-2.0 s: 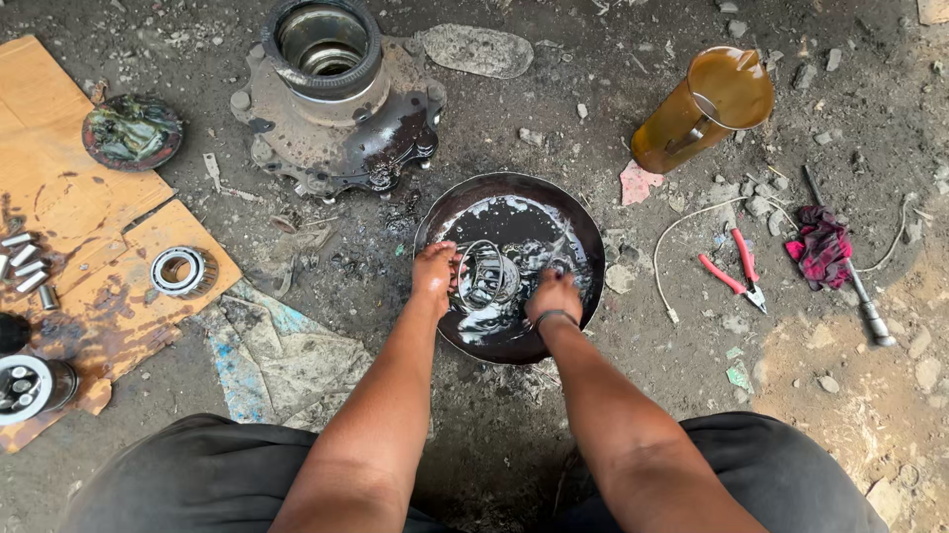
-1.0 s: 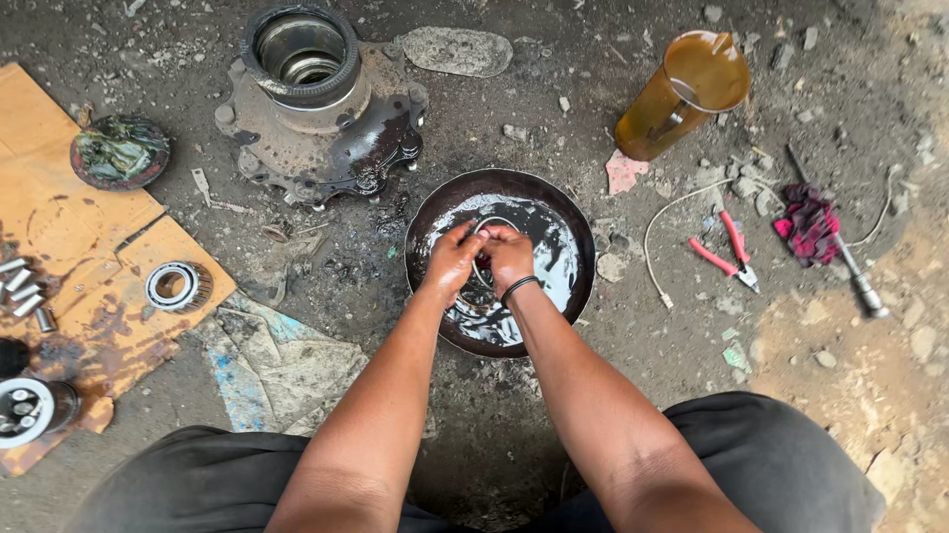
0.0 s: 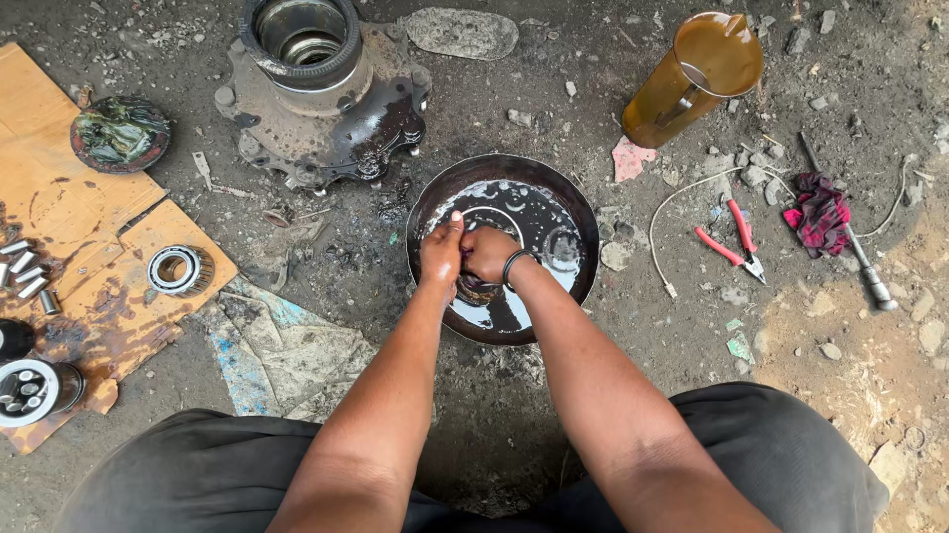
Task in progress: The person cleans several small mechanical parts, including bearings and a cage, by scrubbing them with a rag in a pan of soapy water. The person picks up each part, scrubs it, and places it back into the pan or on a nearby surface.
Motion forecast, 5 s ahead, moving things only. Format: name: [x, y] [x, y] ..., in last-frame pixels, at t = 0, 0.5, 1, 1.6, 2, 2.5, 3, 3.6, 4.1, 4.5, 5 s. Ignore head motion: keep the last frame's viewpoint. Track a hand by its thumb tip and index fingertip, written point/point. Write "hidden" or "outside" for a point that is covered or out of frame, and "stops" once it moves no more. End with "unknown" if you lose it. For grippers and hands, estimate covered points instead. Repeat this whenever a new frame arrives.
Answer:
metal bearing cage: [486, 246] [485, 234] [505, 240] [499, 250] [479, 251] [476, 274] [472, 276] [473, 282] [477, 278] [480, 267] [486, 245]
small wet maroon rag: [472, 275] [466, 227] [501, 219] [490, 234] [469, 268] [469, 293] [513, 277] hidden hidden hidden [478, 266]
left hand: [455, 215]/[461, 236] [454, 211]/[469, 226] [479, 220]/[480, 223] [471, 224]/[475, 231] [461, 223]/[465, 237] [470, 242]/[454, 249] [463, 241]/[453, 253] [465, 247]/[455, 250] [468, 241]/[467, 253] [469, 223]/[469, 237] [468, 211]/[467, 224]
right hand: [470, 258]/[465, 257] [468, 238]/[464, 237] [489, 226]/[486, 227] [488, 230]/[481, 233] [478, 259]/[471, 260] [481, 288]/[467, 289] [519, 305]/[528, 286] [513, 275]/[515, 271] [480, 287]/[477, 275] [472, 278]/[462, 267] [473, 251]/[470, 238]

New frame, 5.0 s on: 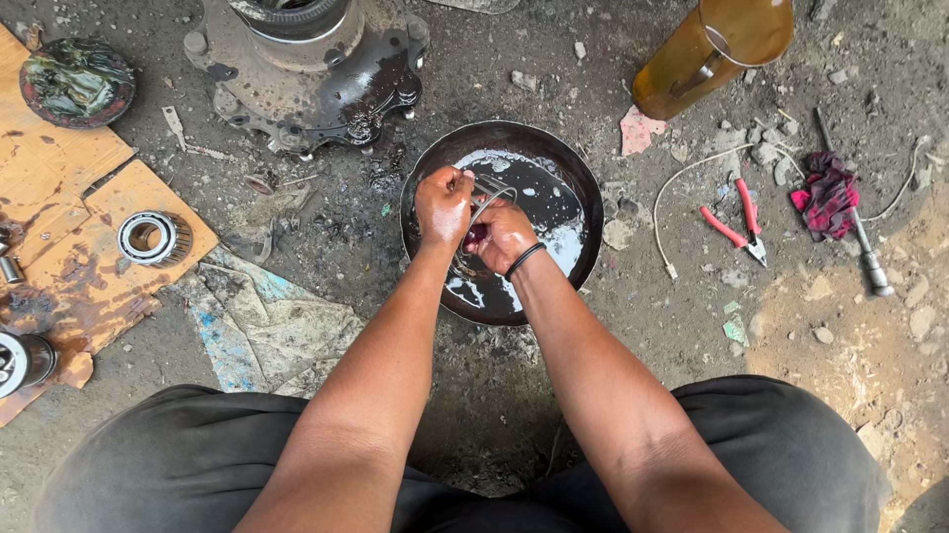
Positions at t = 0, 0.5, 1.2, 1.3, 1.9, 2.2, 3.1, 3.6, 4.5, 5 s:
metal bearing cage: [486, 212] [470, 227] [488, 217] [486, 210] [491, 215] [481, 192] [492, 111] [494, 126] [487, 128] [495, 48]
small wet maroon rag: [476, 234] [532, 226] [530, 245] [517, 249] [526, 235] [533, 223] stops
left hand: [469, 173]/[467, 188] [455, 194]/[461, 205] [453, 161]/[484, 174] [454, 159]/[487, 175] [502, 180]/[508, 194] [506, 217]/[506, 205] [496, 288]/[475, 236] [502, 252]/[461, 218] [509, 274]/[470, 235] [505, 281]/[473, 232]
right hand: [473, 218]/[470, 203] [541, 204]/[548, 204] [519, 262]/[521, 254] [515, 257]/[519, 251] [534, 186]/[537, 189] [540, 182]/[550, 194] [512, 110]/[518, 107] [499, 128]/[498, 134] [488, 100]/[487, 113] [497, 74]/[494, 83]

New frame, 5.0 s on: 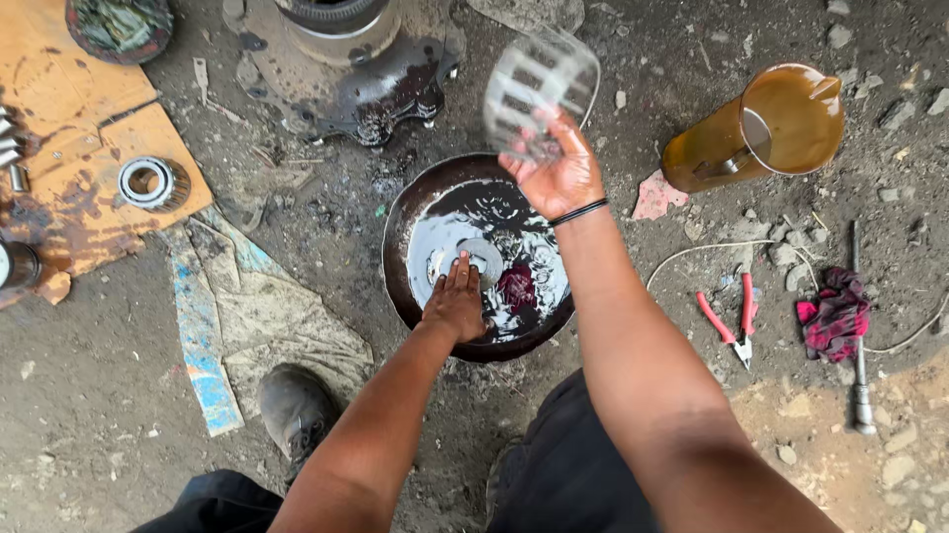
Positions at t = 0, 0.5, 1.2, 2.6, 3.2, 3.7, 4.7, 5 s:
metal bearing cage: [541, 95] [504, 161] [508, 120] [467, 194] [514, 113] [457, 162] [563, 252] [561, 272]
small wet maroon rag: [516, 287] [516, 287] [516, 287] [516, 287] [516, 287] [516, 287] [544, 351] [551, 341]
left hand: [486, 326]/[472, 265] [502, 273]/[472, 246] [421, 178]/[431, 187] [444, 200]/[428, 164] [445, 230]/[442, 235] [459, 226]/[410, 167] [554, 233]/[543, 232] [558, 253]/[547, 256]
right hand: [536, 123]/[531, 129] [513, 170]/[514, 177] [531, 145]/[536, 137] [476, 191]/[481, 170] [534, 140]/[529, 138] [470, 152]/[476, 170] [538, 347]/[554, 344] [528, 364]/[550, 356]

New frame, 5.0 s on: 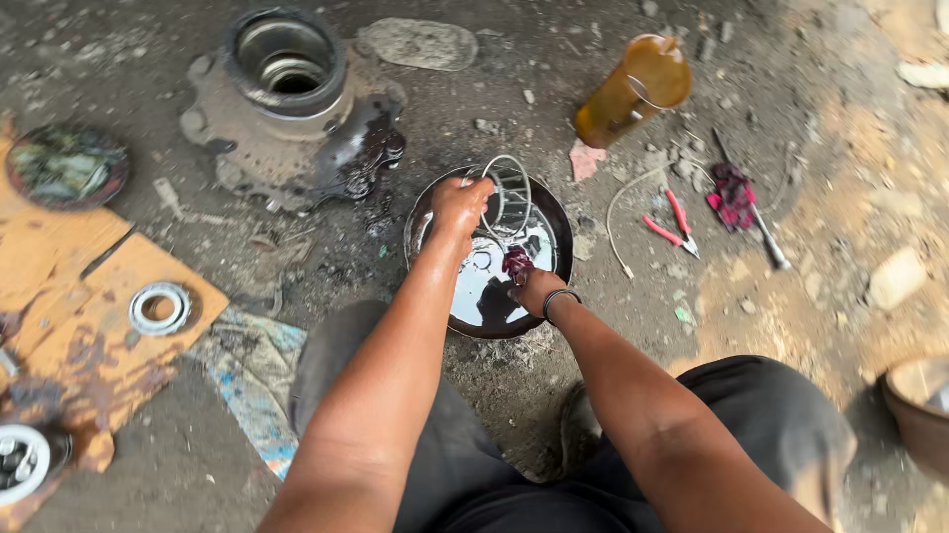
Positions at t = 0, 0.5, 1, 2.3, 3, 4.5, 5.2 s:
metal bearing cage: [500, 197] [478, 215] [462, 244] [486, 248] [467, 244] [448, 247] [448, 251]
small wet maroon rag: [516, 265] [510, 264] [512, 259] [482, 247] [464, 255] [521, 243] [499, 265]
left hand: [490, 183]/[484, 191] [482, 215]/[457, 207] [454, 237]/[447, 239] [465, 243]/[463, 215] [445, 243]/[446, 214] [448, 233]/[419, 219] [442, 239]/[424, 228]
right hand: [508, 294]/[520, 282] [521, 280]/[523, 256] [506, 292]/[507, 279] [479, 239]/[473, 234] [446, 252]/[445, 249] [511, 278]/[508, 250] [498, 278]/[502, 271]

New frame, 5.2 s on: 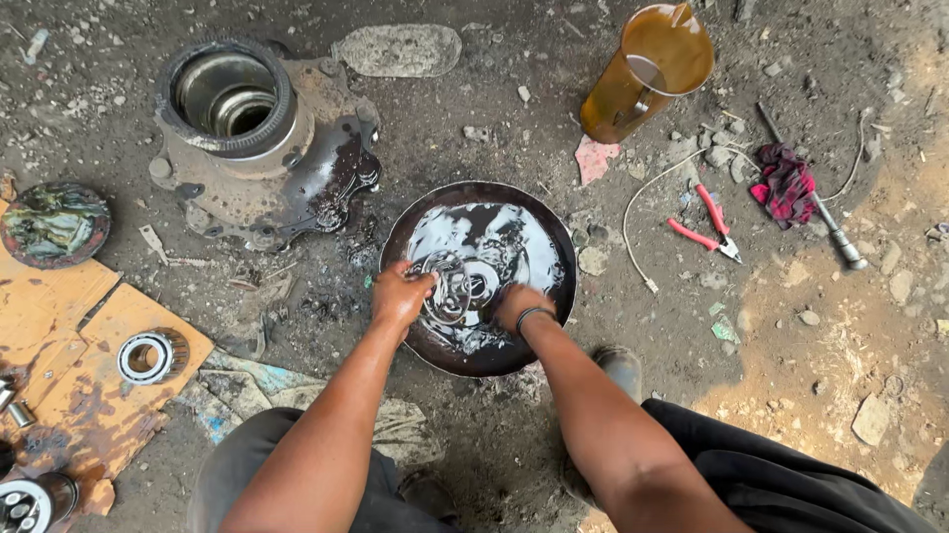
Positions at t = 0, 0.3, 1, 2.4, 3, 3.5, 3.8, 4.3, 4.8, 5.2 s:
metal bearing cage: [442, 289] [448, 283] [458, 280] [470, 292] [464, 295] [475, 276] [468, 286] [444, 279] stops
small wet maroon rag: [500, 301] [497, 311] [448, 276] [455, 292] [451, 308] [460, 276] [473, 279] [494, 283] [526, 275] [503, 294]
left hand: [434, 278]/[418, 264] [431, 282]/[417, 263] [445, 298]/[432, 252] [441, 299]/[445, 267] [435, 297]/[448, 261] [452, 293]/[447, 244] [439, 290]/[441, 249] [418, 272]/[414, 259] [422, 279]/[423, 264] [427, 277]/[418, 250]
right hand: [502, 311]/[508, 301] [502, 316]/[502, 302] [454, 274]/[453, 273] [460, 274]/[452, 279] [450, 282]/[445, 281] [461, 259]/[457, 256] [444, 284]/[442, 279] [515, 264]/[528, 269] [521, 309]/[522, 289] [507, 275]/[512, 271]

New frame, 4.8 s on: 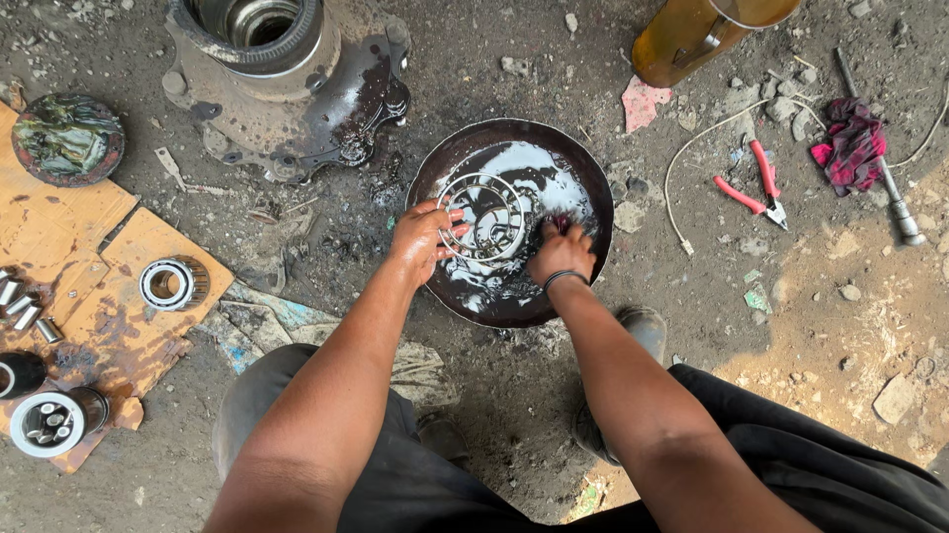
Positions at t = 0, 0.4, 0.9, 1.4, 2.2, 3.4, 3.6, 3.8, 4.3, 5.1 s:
metal bearing cage: [479, 216] [475, 216] [493, 223] [503, 206] [498, 211] [472, 210] [474, 209] [490, 222] [488, 221] [468, 222]
small wet maroon rag: [556, 225] [530, 243] [473, 217] [484, 253] [478, 265] [547, 241] [543, 246] [503, 195] [467, 214] [551, 246]
left hand: [448, 220]/[449, 203] [453, 218]/[445, 188] [480, 240]/[471, 214] [505, 224]/[485, 198] [502, 220]/[478, 212] [463, 212]/[449, 198] [463, 220]/[440, 189] [477, 230]/[458, 188] [473, 225]/[461, 190] [446, 202]/[443, 196]
right hand: [547, 260]/[550, 239] [536, 223]/[542, 220] [488, 246]/[486, 225] [477, 231]/[471, 220] [469, 220]/[462, 215] [549, 280]/[547, 255] [539, 253]/[534, 239] [514, 213]/[507, 194] [478, 248]/[485, 239] [544, 260]/[562, 242]

